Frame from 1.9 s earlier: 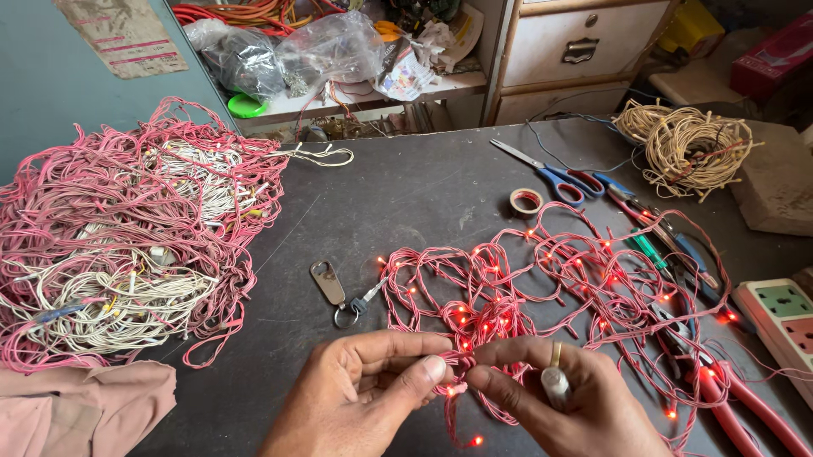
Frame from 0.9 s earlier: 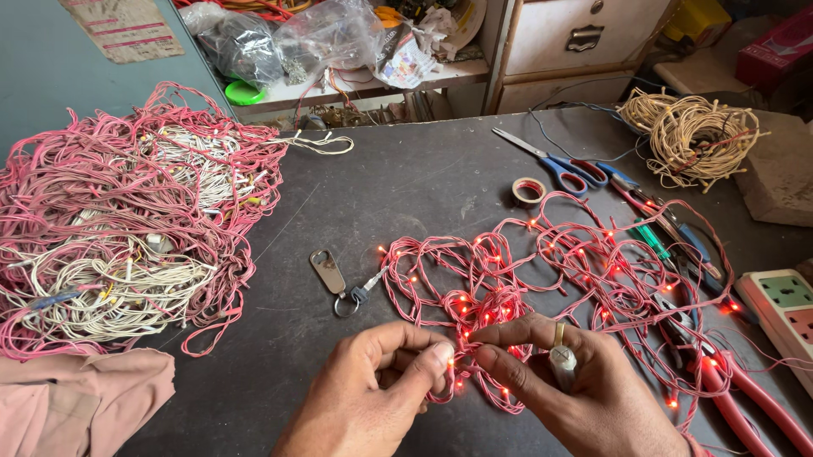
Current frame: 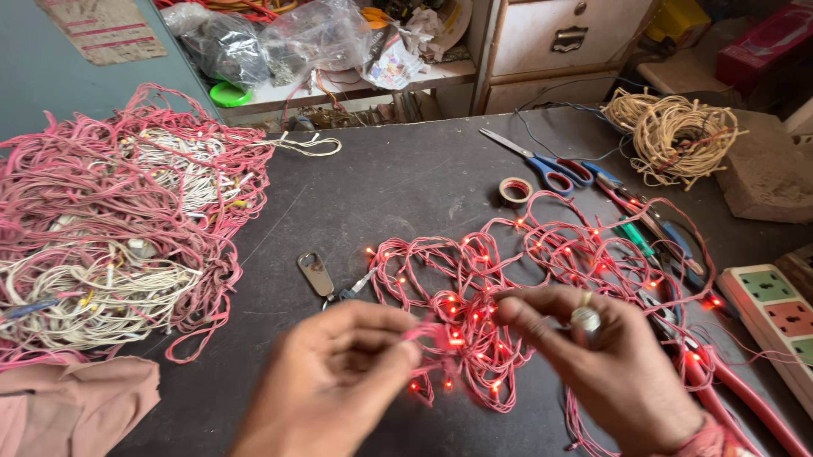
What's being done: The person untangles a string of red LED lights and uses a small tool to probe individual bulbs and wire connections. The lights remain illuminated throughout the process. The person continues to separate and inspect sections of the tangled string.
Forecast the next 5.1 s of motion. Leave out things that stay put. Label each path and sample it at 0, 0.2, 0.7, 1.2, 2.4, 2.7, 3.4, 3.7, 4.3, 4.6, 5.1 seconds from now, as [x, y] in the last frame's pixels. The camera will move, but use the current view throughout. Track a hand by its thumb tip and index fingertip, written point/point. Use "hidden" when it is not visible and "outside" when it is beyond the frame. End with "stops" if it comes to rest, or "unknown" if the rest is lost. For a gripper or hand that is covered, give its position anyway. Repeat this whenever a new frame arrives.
lit red LED light string: [483, 311] [486, 307] [482, 306] [451, 322] [496, 303] [490, 300] [481, 298] [470, 316] [515, 291] [519, 290] [509, 299]
clear-handled voltage tester screwdriver: [583, 325] [570, 340] hidden hidden [604, 312] [598, 293] [511, 250] [470, 230] [620, 292] [623, 283] [615, 291]
key on a ring with metal tag: [328, 293] [328, 293] [328, 293] [328, 293] [328, 293] [328, 293] [213, 350] [223, 358] stops
left hand: [415, 354]/[415, 334] [269, 384]/[278, 356] [130, 365]/[123, 362] [283, 392]/[281, 381] [463, 366]/[457, 364] [443, 381]/[437, 374] [354, 406]/[357, 381] [395, 385]/[391, 374] [513, 338]/[512, 345] [516, 335]/[519, 344] [503, 346]/[501, 355]
right hand: [515, 320]/[506, 306] [508, 350]/[502, 338] [346, 394]/[349, 370] [400, 408]/[408, 384] [676, 263]/[656, 277] [582, 231]/[559, 247] [240, 359]/[239, 342] [464, 211]/[427, 225] [697, 237]/[680, 245] [702, 236]/[686, 239] [689, 244]/[673, 250]

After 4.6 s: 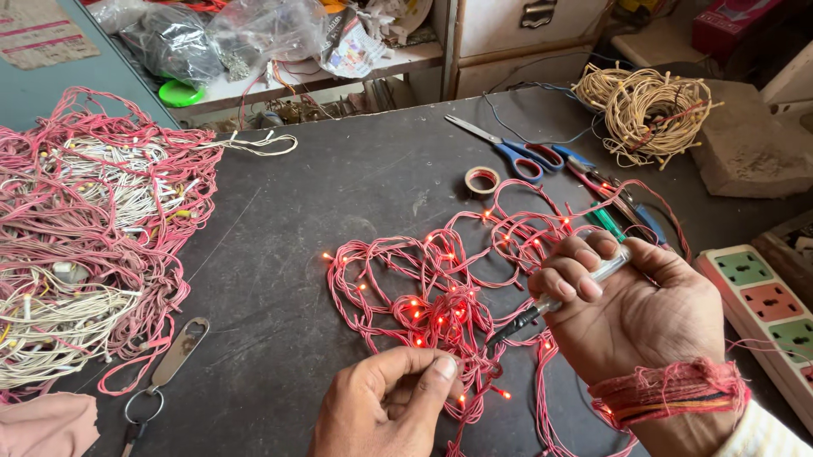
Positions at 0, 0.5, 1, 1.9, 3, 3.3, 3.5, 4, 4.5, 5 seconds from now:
left hand: [449, 361]/[456, 369] [440, 371]/[441, 379] [438, 370]/[440, 378] [449, 368]/[443, 367] [455, 351]/[450, 354] [460, 354]/[451, 356] [459, 355]/[460, 349] [456, 359]/[444, 362] [454, 368]/[442, 374] [461, 361]/[449, 369]
right hand: [635, 242]/[619, 246] [622, 251]/[606, 259] [621, 252]/[604, 260] [624, 252]/[600, 261] [623, 248]/[600, 252] [631, 249]/[608, 253] [645, 243]/[622, 252] [619, 245]/[595, 253] stops

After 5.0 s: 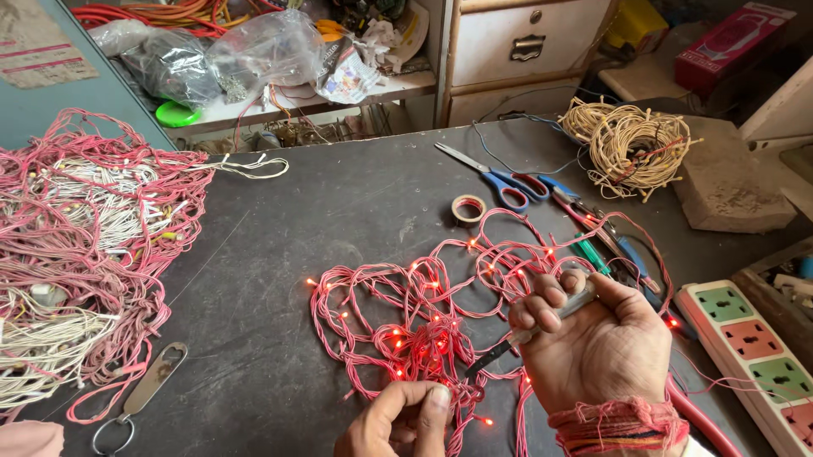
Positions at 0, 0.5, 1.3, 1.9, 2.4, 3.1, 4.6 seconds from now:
clear-handled voltage tester screwdriver: [531, 330] [529, 330] [528, 332] [548, 324] [540, 329] stops
right hand: [600, 277]/[580, 287] [602, 276]/[580, 288] [599, 279]/[579, 289] [624, 273]/[607, 285] [612, 275]/[596, 287] stops

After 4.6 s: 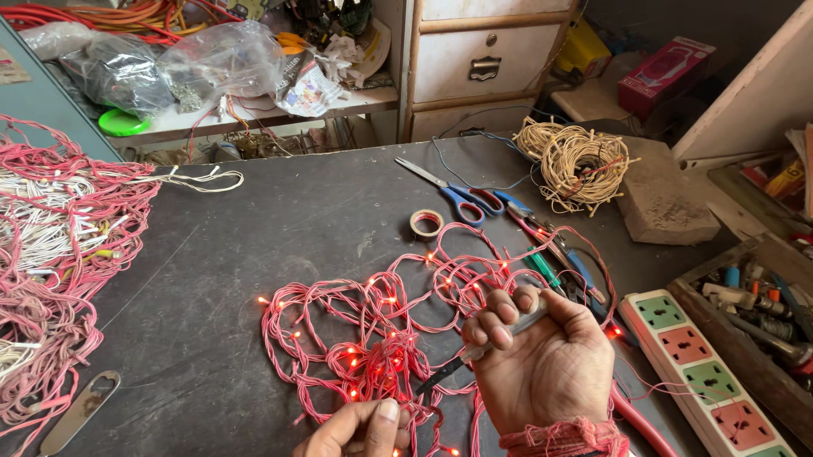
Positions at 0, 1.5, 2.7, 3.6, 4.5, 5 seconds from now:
lit red LED light string: [393, 348] [385, 351] [362, 369] [358, 371] [358, 364] [359, 363]
clear-handled voltage tester screwdriver: [483, 348] [495, 334] outside outside [408, 422] [416, 414]
left hand: [392, 396]/[391, 406] [365, 395]/[368, 411] outside outside/[156, 432] [313, 429]/[299, 377] [299, 399]/[302, 384]
right hand: [552, 293]/[533, 305] [561, 284]/[555, 296] outside/[342, 456] outside [351, 422]/[348, 393] [364, 416]/[362, 384]

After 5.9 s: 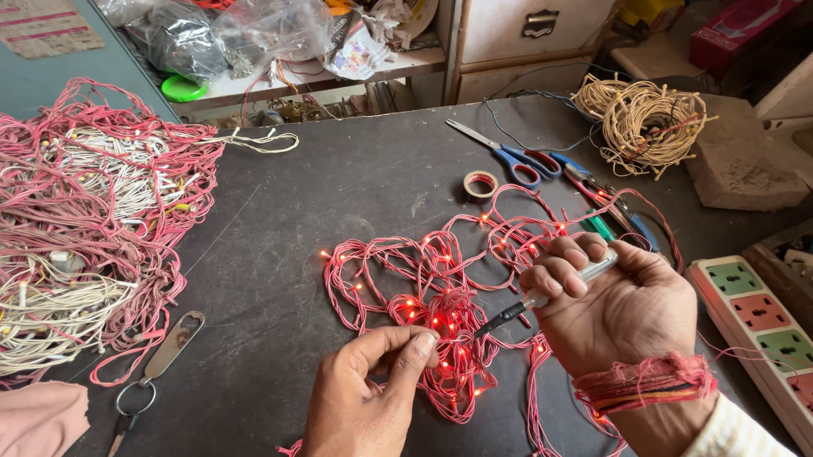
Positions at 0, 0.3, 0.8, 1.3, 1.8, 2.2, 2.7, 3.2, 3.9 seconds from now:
clear-handled voltage tester screwdriver: [546, 294] [540, 293] [541, 295] [540, 292] [536, 295] [537, 293] [533, 293] [522, 300] [574, 275]
right hand: [622, 245]/[609, 253] [615, 246]/[602, 251] [611, 246]/[600, 252] [612, 246]/[599, 248] [614, 243]/[595, 251] [616, 241]/[594, 249] [606, 241]/[583, 249] [601, 247]/[578, 255] [643, 228]/[628, 237]

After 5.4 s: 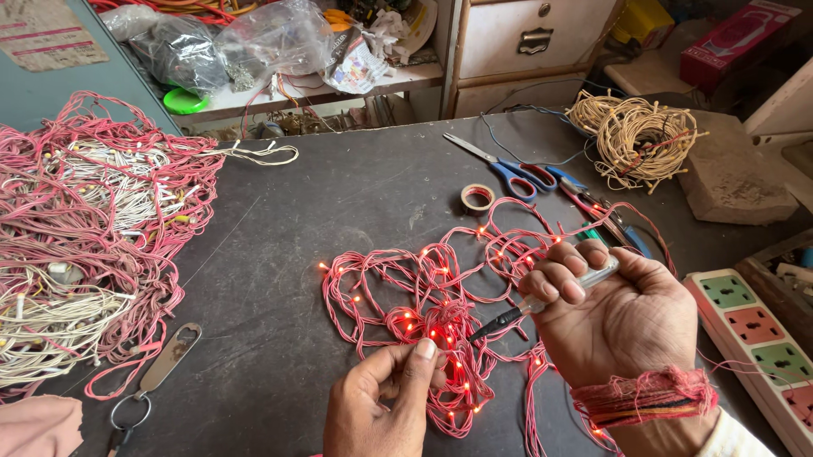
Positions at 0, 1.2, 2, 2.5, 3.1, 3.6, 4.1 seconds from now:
clear-handled voltage tester screwdriver: [544, 300] [538, 303] [538, 309] [539, 304] [541, 303] [545, 305] [576, 291]
left hand: [432, 340]/[441, 353] [441, 340]/[443, 356] [441, 351]/[437, 366] [444, 350]/[442, 353] [454, 356]/[444, 355] [460, 353]/[453, 355] [446, 350]/[440, 351]
right hand: [622, 255]/[607, 264] [615, 257]/[599, 265] [618, 251]/[597, 269] [619, 248]/[599, 259] [621, 249]/[600, 259] [611, 261]/[606, 263] [640, 252]/[641, 256]

